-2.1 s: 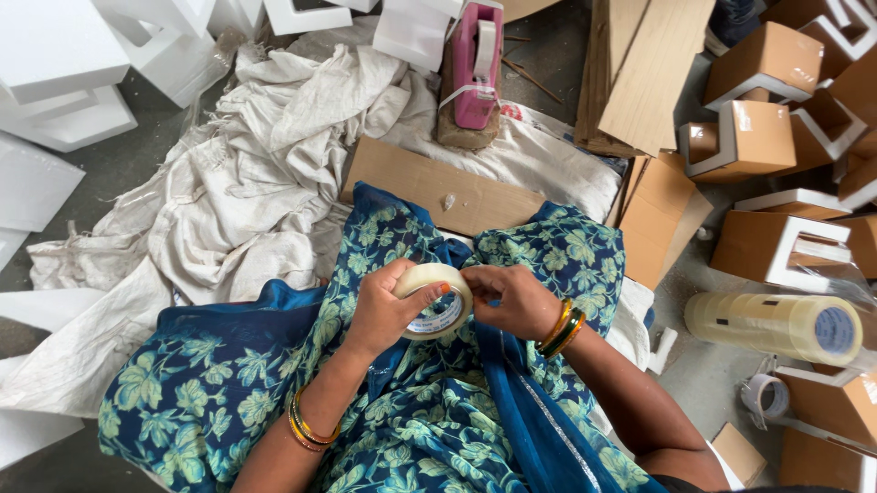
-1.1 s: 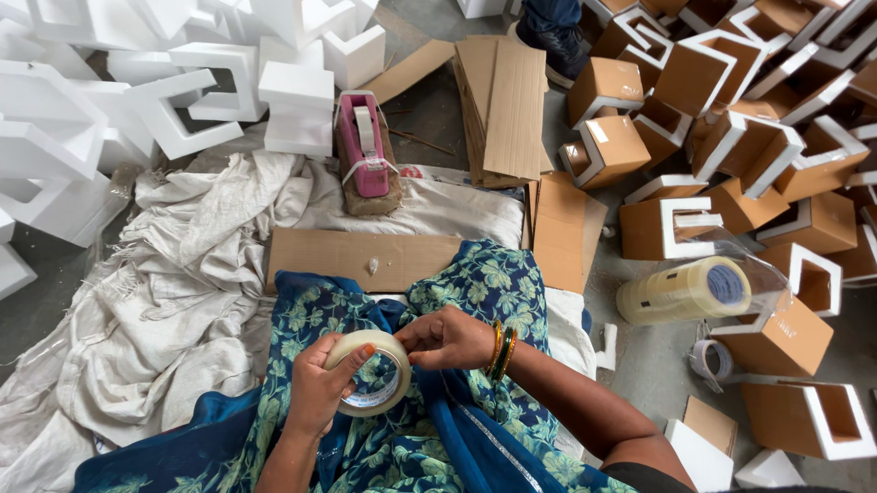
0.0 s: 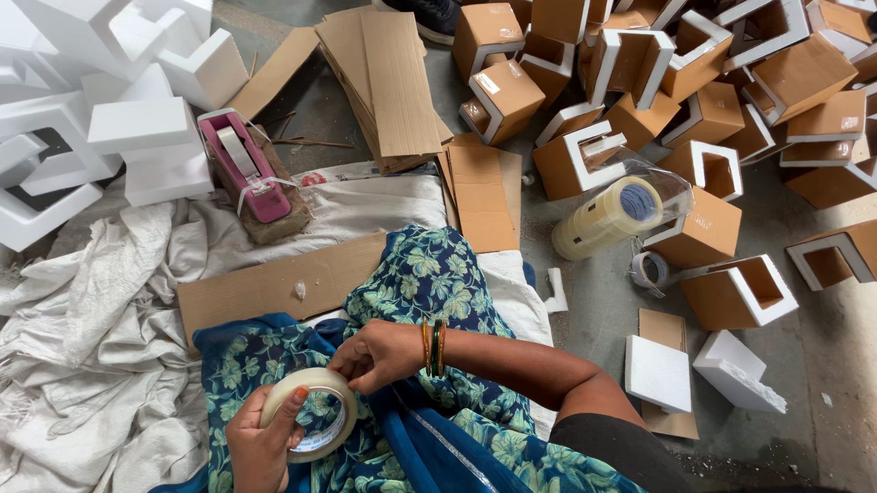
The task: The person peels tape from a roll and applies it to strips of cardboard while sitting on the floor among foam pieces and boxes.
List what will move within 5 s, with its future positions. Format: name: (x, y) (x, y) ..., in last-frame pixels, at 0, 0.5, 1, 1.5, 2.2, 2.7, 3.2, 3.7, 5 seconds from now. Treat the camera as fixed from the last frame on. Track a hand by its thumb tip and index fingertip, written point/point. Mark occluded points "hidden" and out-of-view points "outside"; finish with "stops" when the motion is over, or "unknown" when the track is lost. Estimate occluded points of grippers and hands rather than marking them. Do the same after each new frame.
roll of clear tape: (310, 414) (315, 413) (302, 414) (303, 415) (328, 343) (339, 383) (349, 386) outside outside
left hand: (300, 391)/(300, 394) (312, 398)/(306, 396) (296, 399)/(291, 392) (300, 395)/(294, 395) (290, 398)/(259, 369) (314, 398)/(308, 404) (298, 399)/(290, 401) outside outside
right hand: (358, 385)/(329, 372) (354, 375)/(331, 371) (351, 387)/(327, 373) (349, 387)/(327, 373) (344, 343)/(329, 326) (352, 377)/(332, 354) (357, 384)/(334, 362) outside outside

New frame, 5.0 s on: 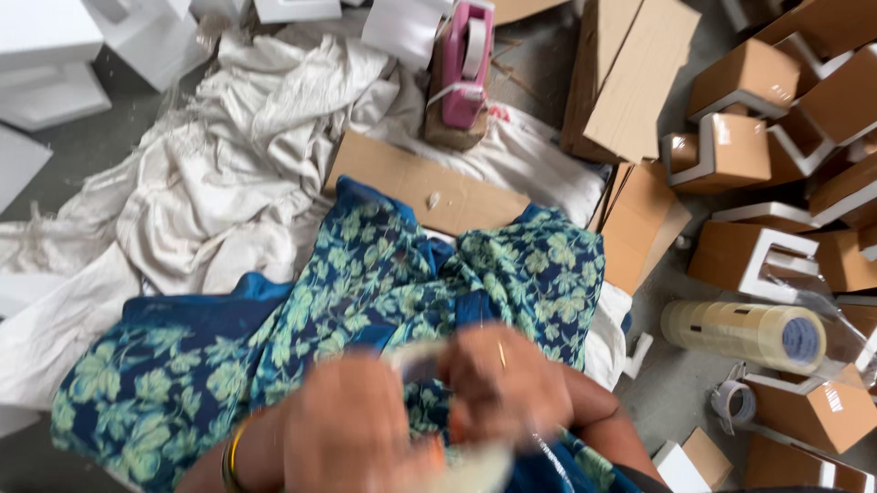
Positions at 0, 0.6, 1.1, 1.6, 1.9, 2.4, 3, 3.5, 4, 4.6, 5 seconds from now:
roll of clear tape: (436, 418) (432, 288) (434, 295) (430, 302) (432, 302) (429, 306) (440, 445) (433, 445) (405, 444) (414, 287) (416, 291)
left hand: (419, 431)/(414, 410) (406, 304)/(402, 301) (409, 302)/(404, 303) (412, 312)/(407, 308) (415, 317)/(411, 310) (417, 320)/(412, 266) outside outside outside (395, 308)/(395, 288) (386, 304)/(382, 305)
right hand: (450, 427)/(462, 426) (435, 295)/(431, 271) (428, 302)/(421, 280) (432, 311)/(425, 288) (430, 309)/(423, 292) (434, 312)/(426, 287) (517, 489)/(504, 483) (518, 491)/(509, 486) (495, 486)/(492, 462) (416, 299)/(410, 269) (413, 303)/(404, 274)

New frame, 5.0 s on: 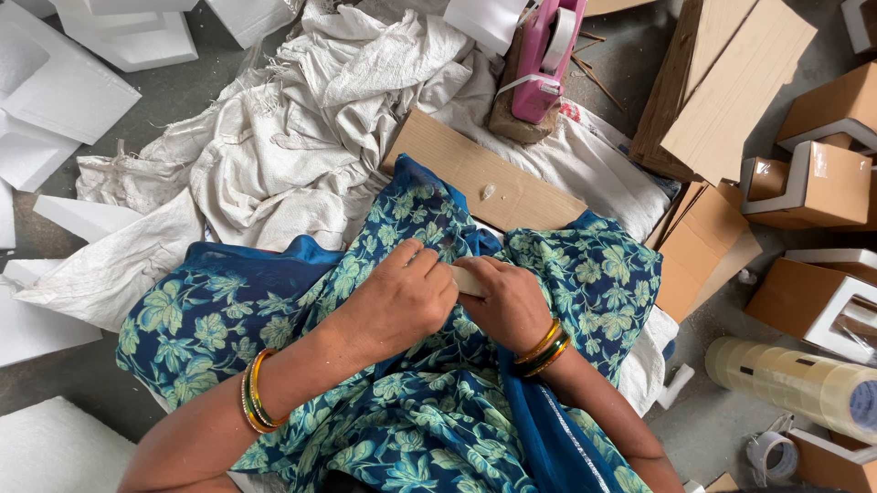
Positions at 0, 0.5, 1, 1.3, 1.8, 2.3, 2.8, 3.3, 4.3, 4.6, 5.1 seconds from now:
roll of clear tape: (465, 282) (460, 287) (448, 298) (446, 299) (445, 301) (440, 308) (446, 305) (446, 306) (443, 316) (461, 273) (456, 267)
left hand: (434, 291)/(431, 291) (431, 274)/(427, 272) (449, 318)/(450, 284) (459, 320)/(458, 291) (459, 319)/(457, 292) (451, 324)/(451, 296) (460, 325)/(456, 302) (460, 323)/(455, 303) (450, 340)/(456, 316) (412, 283)/(405, 262) (428, 293)/(433, 293)
right hand: (458, 293)/(454, 264) (458, 304)/(451, 269) (465, 329)/(457, 278) (489, 303)/(490, 294) (481, 311)/(481, 299) (475, 317)/(476, 307) (488, 301)/(491, 291) (483, 319)/(481, 307) (505, 323)/(477, 278) (459, 320)/(469, 289) (440, 313)/(443, 287)

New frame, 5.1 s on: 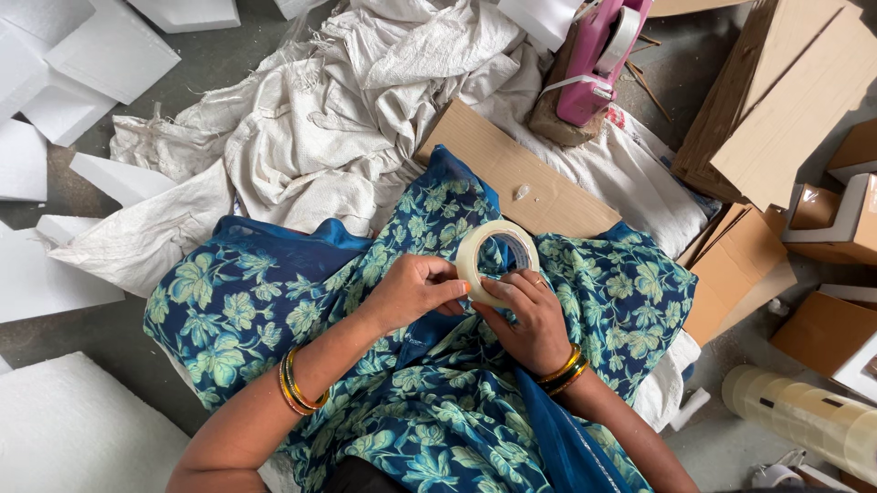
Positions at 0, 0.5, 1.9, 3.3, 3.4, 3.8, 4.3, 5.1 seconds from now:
roll of clear tape: (496, 263) (495, 263) (496, 263) (487, 264) (483, 261) (472, 256) (469, 289) (471, 299)
left hand: (464, 285)/(468, 285) (462, 284)/(466, 285) (462, 277)/(463, 278) (459, 278)/(457, 282) (453, 270)/(451, 278) (473, 281)/(456, 250) (482, 304)/(479, 281) (481, 312)/(478, 288)
right hand: (475, 307)/(482, 282) (474, 307)/(481, 281) (469, 302)/(475, 281) (463, 299)/(467, 279) (462, 300)/(467, 278) (473, 315)/(470, 272) (498, 300)/(498, 287) (492, 309)/(495, 305)

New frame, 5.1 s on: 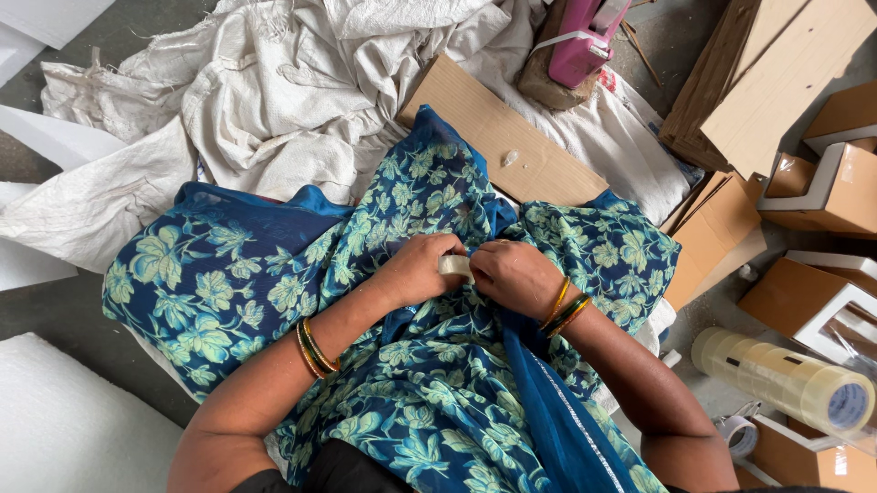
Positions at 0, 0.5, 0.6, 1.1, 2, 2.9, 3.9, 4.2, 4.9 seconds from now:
roll of clear tape: (455, 268) (456, 270) (455, 270) (455, 265) (482, 411) (495, 416) (494, 411) (491, 406) (478, 413)
left hand: (465, 281)/(462, 257) (464, 282)/(461, 259) (464, 282)/(461, 259) (464, 279)/(455, 261) (449, 467)/(436, 474) unknown
right hand: (477, 278)/(480, 274) (477, 280)/(479, 277) (477, 280)/(480, 277) (476, 274)/(482, 268) (613, 488)/(582, 485) outside (629, 484)/outside outside/(597, 487) outside

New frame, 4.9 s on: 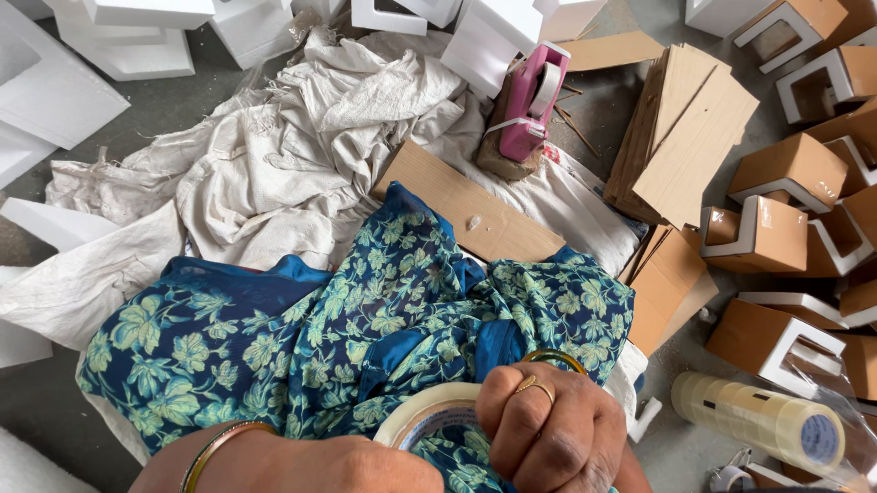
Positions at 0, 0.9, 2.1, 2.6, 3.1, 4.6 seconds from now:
roll of clear tape: (443, 438) (493, 411) (447, 325) stops
left hand: outside outside (416, 315)/(413, 313) (417, 331)/(413, 318) (421, 337)/(425, 318) (425, 331)/(421, 319)
right hand: outside (579, 487)/(577, 480) (446, 318)/(440, 301) (446, 327)/(438, 309) (447, 328)/(438, 310) (452, 330)/(444, 312)

